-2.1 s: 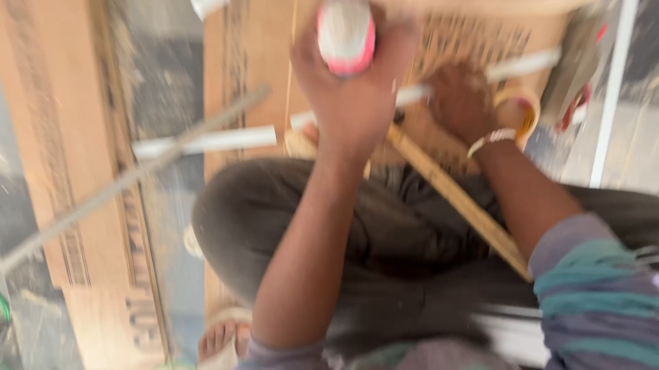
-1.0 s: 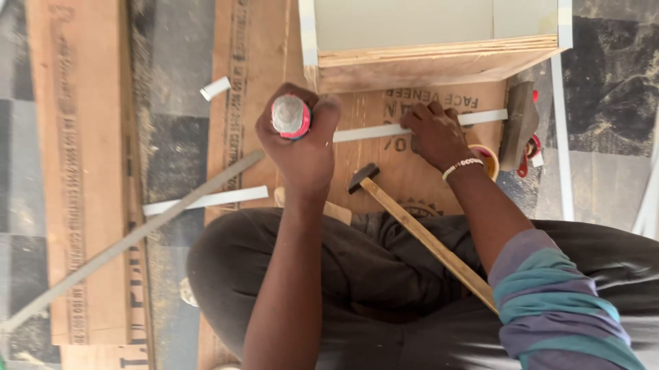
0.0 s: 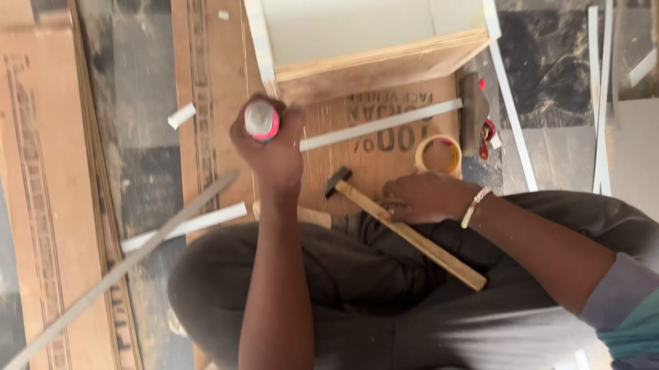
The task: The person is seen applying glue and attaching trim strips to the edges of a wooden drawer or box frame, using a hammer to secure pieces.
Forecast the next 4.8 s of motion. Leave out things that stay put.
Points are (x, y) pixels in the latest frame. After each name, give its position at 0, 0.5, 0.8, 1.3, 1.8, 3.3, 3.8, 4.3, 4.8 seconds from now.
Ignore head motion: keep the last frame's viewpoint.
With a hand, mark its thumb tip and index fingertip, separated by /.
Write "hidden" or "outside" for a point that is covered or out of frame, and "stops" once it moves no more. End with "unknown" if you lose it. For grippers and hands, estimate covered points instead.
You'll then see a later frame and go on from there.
chisel with red and blue handle: (263, 122) (270, 121) (273, 117) (259, 119) (263, 122) (283, 109) (284, 114) stops
left hand: (295, 106)/(285, 120) (301, 107)/(290, 123) (300, 104)/(291, 116) (292, 104)/(284, 116) (295, 106)/(286, 121) (308, 103)/(299, 113) (311, 103)/(299, 118) (312, 106)/(302, 122) (312, 107)/(303, 123)
right hand: (386, 217)/(387, 196) (388, 220)/(385, 201) (386, 220)/(383, 204) (388, 216)/(381, 195) (381, 230)/(377, 207) (373, 240)/(379, 219) (375, 239)/(377, 216) (375, 240)/(384, 220) (374, 241)/(384, 220)

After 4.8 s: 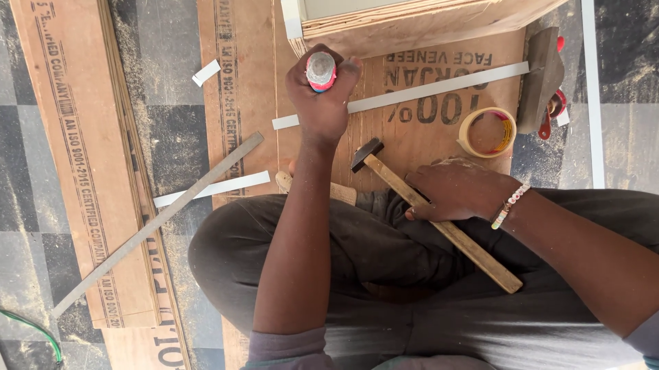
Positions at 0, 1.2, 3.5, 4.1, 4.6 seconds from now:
chisel with red and blue handle: (320, 74) (323, 78) (319, 84) (322, 92) (320, 92)
left hand: (353, 61)/(341, 81) (355, 65)/(341, 82) (349, 67)/(339, 73) (348, 78)/(341, 93) unknown

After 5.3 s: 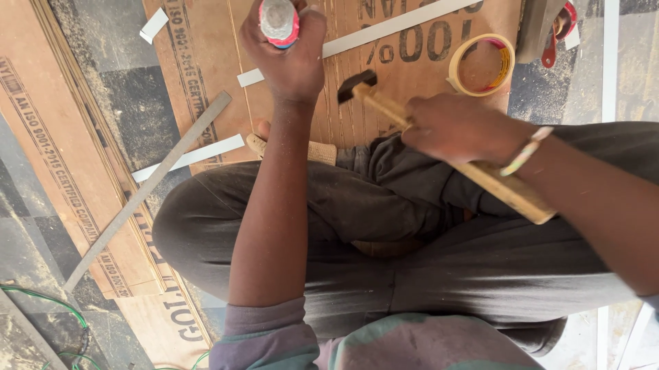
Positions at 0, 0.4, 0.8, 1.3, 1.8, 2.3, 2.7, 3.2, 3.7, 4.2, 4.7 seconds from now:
chisel with red and blue handle: (279, 25) (281, 27) (280, 26) (278, 33) (276, 39) (274, 44) (275, 26) (271, 31) (273, 32) (265, 24) (264, 25)
wooden-handled hammer: (448, 149) (483, 85) (450, 71) (369, 98) (370, 93) (371, 90) (411, 66) (372, 71) (372, 74) stops
left hand: (308, 12)/(298, 29) (312, 14)/(305, 27) (306, 19)/(300, 30) (316, 30)/(282, 17) (314, 24)/(287, 14) (312, 16)/(308, 30) (302, 14)/(295, 27) (302, 20)/(292, 14) (305, 15)/(297, 9) (295, 6)/(290, 9) (298, 6)/(290, 15)
right hand: (406, 138)/(422, 133) (458, 120)/(425, 76) (441, 135)/(424, 89) (403, 157)/(374, 71) (397, 153)/(374, 67) (400, 150)/(376, 65) (420, 156)/(435, 54) (395, 130)/(373, 46) (390, 129)/(377, 47) stops

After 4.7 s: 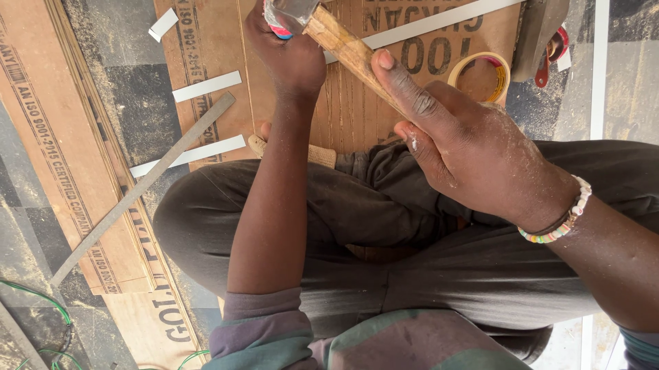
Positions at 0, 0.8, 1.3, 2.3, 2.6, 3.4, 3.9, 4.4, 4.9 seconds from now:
chisel with red and blue handle: (279, 28) (271, 20) (279, 29) (265, 9) (272, 9) (277, 16) (273, 17) (265, 14) (260, 14)
wooden-handled hammer: (381, 80) (379, 77) (376, 81) (443, 80) (448, 82) (430, 85) stops
left hand: (313, 11)/(305, 19) (305, 4)/(287, 4) (309, 7)/(304, 16) outside/(297, 12) (308, 2)/(302, 14) outside/(307, 14) outside/(299, 22) outside/(297, 12) outside/(294, 13)
right hand: (398, 137)/(393, 55) (396, 133)/(390, 48) (400, 137)/(391, 53) (426, 118)/(441, 20) (427, 118)/(449, 14) (420, 122)/(434, 26) (419, 123)/(432, 24) (421, 126)/(436, 26) (420, 130)/(432, 29)

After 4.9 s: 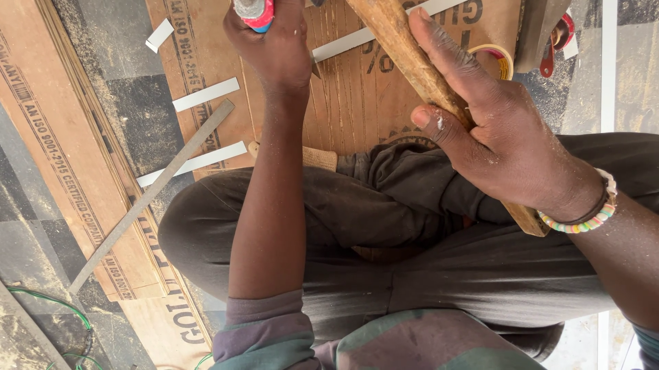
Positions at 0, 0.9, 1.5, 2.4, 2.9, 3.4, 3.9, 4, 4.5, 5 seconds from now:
chisel with red and blue handle: (254, 12) (265, 16) (272, 20) (423, 67) (415, 112) (409, 116) (399, 110) stops
wooden-handled hammer: (427, 78) (429, 82) (403, 73) (425, 185) (414, 169) stops
long white trim strip: (424, 9) (424, 9) (424, 9) (424, 9) (424, 9) outside hidden hidden hidden outside
left hand: outside/(288, 10) outside/(290, 16) outside/(300, 15) (473, 101)/(445, 59) (479, 172)/(469, 129) (474, 175)/(455, 139) outside outside outside outside
right hand: (418, 124)/(425, 20) (416, 120)/(425, 17) (417, 130)/(420, 59) (413, 189)/(391, 147) (477, 26)/outside (399, 20)/(398, 12) outside outside outside outside

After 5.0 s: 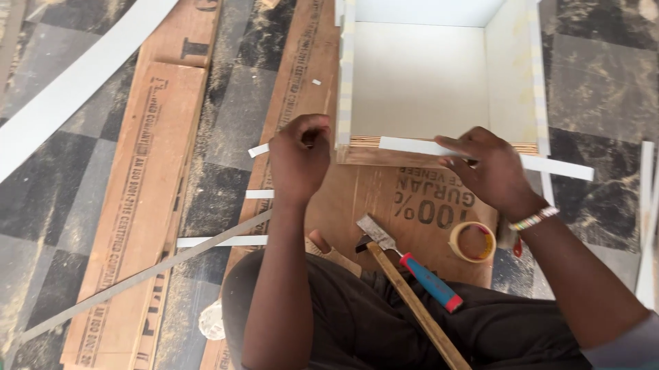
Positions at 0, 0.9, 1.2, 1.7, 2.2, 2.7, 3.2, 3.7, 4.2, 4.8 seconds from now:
long white trim strip: (486, 157) (439, 134) (449, 135) (445, 135) (465, 140) (467, 137) (445, 135) (442, 133) (433, 136) (429, 135)
left hand: (322, 131)/(325, 119) (345, 151)/(348, 135) (343, 151)/(348, 135) (338, 150)/(340, 135) (340, 154)/(341, 138) (342, 151)/(347, 134) (405, 183)/(398, 134) (388, 169)/(392, 130) (331, 136)/(324, 133) (338, 136)/(332, 136)
right hand: (442, 163)/(437, 139) (400, 152)/(394, 136) (399, 155)/(396, 136) (491, 150)/(471, 134) (525, 158)/(522, 142) (521, 159)/(523, 138) (522, 159)/(527, 146) (446, 160)/(438, 137) (440, 153)/(434, 140) (358, 147)/(349, 139)

